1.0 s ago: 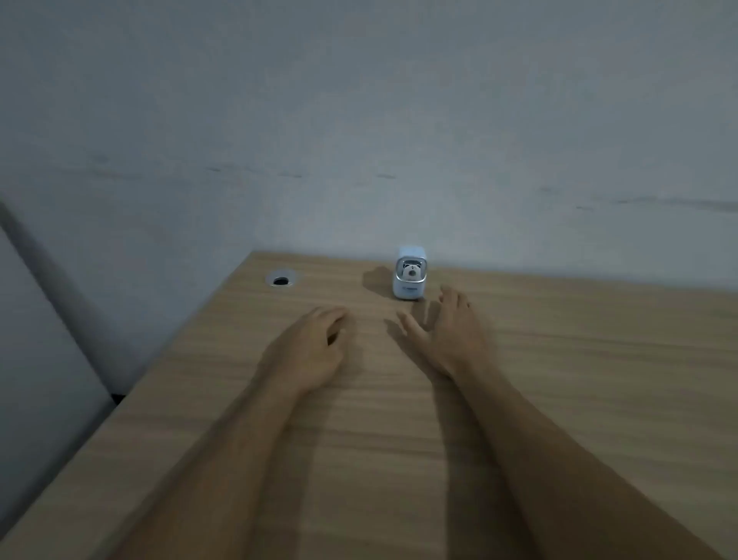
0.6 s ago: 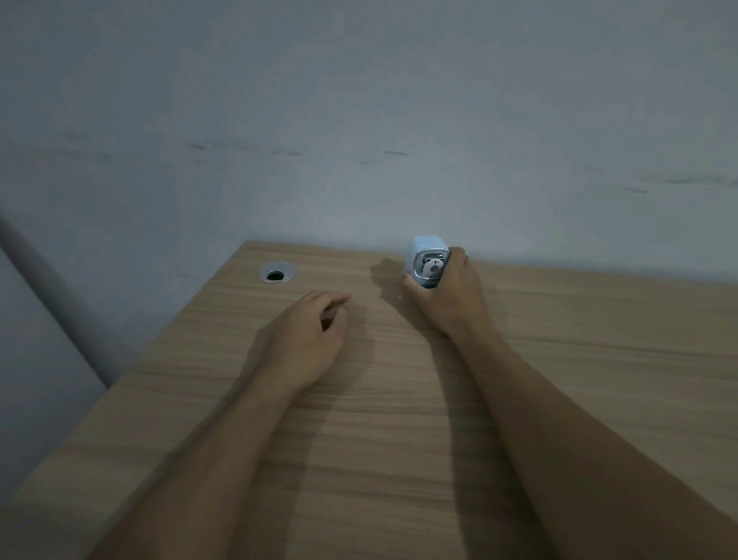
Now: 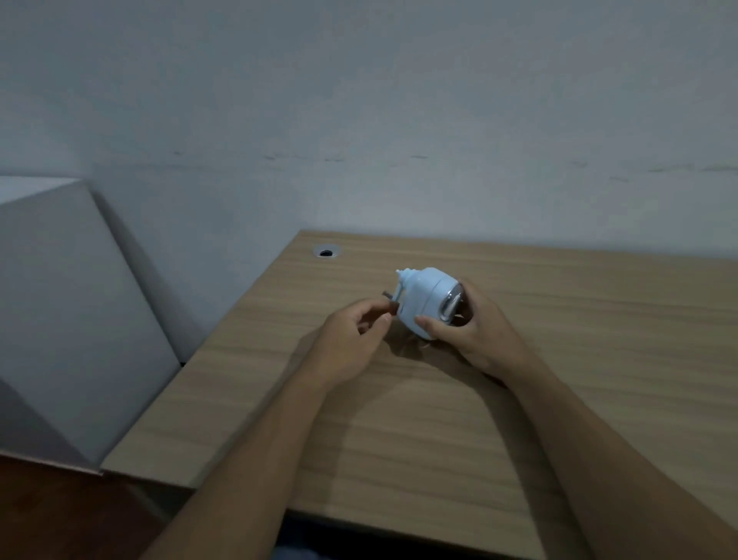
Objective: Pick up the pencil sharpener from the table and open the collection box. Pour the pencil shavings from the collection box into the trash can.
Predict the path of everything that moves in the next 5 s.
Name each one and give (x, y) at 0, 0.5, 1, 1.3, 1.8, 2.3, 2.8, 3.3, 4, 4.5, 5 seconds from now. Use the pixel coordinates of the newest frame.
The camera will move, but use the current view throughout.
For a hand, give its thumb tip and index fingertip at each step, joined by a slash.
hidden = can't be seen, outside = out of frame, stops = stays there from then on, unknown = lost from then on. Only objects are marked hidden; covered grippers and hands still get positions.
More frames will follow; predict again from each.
light blue pencil sharpener: (428, 300) (409, 367) (410, 363) (410, 359) (412, 358) (413, 358) (404, 370) stops
translucent blue shavings collection box: hidden hidden hidden hidden (370, 371) (315, 393) (174, 384) outside outside outside outside
left hand: (388, 316)/(398, 304) (389, 389)/(390, 358) (373, 390)/(382, 355) (388, 394)/(394, 356) (354, 391)/(358, 355) (288, 419)/(292, 371) (145, 416)/(155, 362) outside outside outside outside
right hand: (420, 323)/(432, 289) (416, 397)/(425, 345) (404, 395)/(415, 343) (405, 393)/(419, 344) (409, 393)/(420, 345) (397, 396)/(421, 339) (225, 353)/(258, 295) outside outside outside outside

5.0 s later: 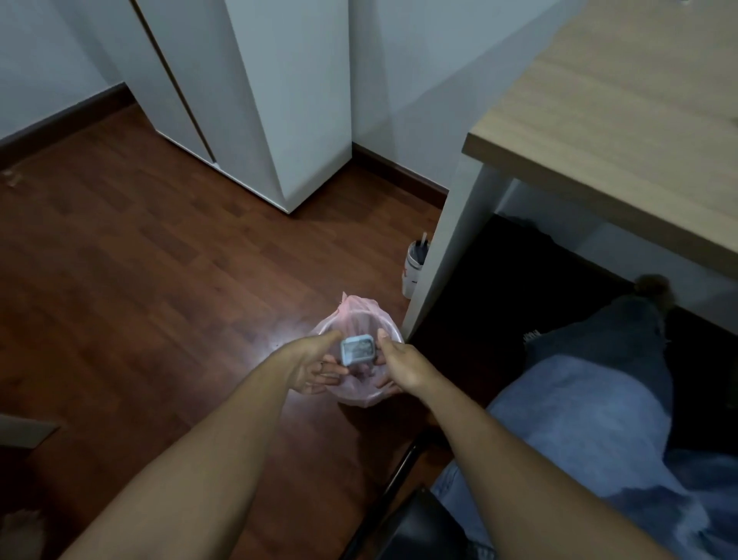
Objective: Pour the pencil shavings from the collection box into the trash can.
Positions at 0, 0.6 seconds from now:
translucent blue shavings collection box: (357, 350) (357, 295)
left hand: (347, 336)/(348, 368) (347, 314)/(348, 276)
right hand: (380, 329)/(370, 350) (365, 319)/(373, 283)

